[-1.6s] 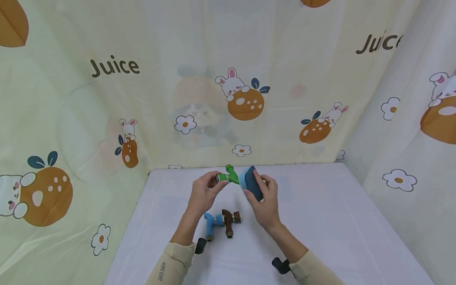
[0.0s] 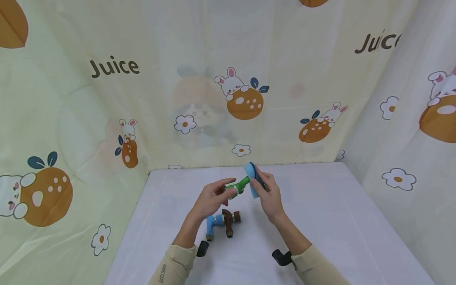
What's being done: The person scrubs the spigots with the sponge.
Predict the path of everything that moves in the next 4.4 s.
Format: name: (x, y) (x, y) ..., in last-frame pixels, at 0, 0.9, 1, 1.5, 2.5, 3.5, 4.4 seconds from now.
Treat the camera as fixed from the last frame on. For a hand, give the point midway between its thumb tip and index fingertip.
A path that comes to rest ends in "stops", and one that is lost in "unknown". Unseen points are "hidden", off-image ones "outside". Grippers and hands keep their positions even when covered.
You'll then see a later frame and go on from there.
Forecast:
green spigot: (239, 186) (233, 177) (235, 177) (241, 182) (227, 175) (229, 179) (234, 184)
blue scouring sponge: (253, 177) (245, 183) (245, 185) (248, 186) (244, 184) (248, 183) (253, 182)
left hand: (243, 185) (241, 176) (243, 178) (249, 182) (238, 174) (235, 175) (243, 181)
right hand: (260, 172) (253, 179) (252, 181) (255, 182) (252, 184) (255, 181) (259, 178)

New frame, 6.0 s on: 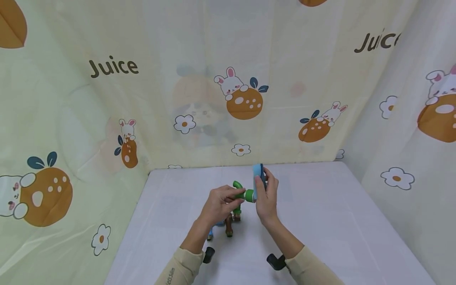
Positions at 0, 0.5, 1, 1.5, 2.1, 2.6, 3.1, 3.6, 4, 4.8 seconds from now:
green spigot: (242, 196) (233, 189) (234, 194) (234, 193) (239, 195) (242, 197) (246, 203) (251, 207) (253, 213) (252, 215)
blue scouring sponge: (259, 179) (255, 185) (248, 188) (248, 187) (255, 184) (259, 186) (265, 189) (270, 190) (273, 190) (271, 193)
left hand: (252, 194) (242, 186) (245, 186) (244, 185) (248, 191) (250, 194) (255, 199) (260, 203) (261, 208) (259, 206)
right hand: (267, 171) (261, 181) (253, 186) (254, 184) (260, 178) (264, 179) (271, 182) (276, 183) (278, 183) (277, 190)

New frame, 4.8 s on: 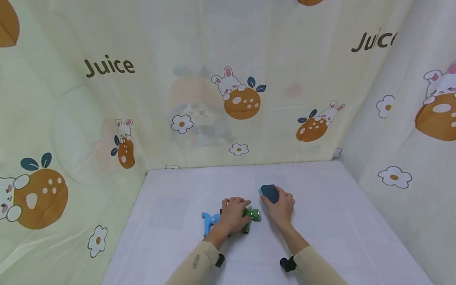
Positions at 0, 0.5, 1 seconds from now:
left hand: (257, 206) (241, 195) (242, 193)

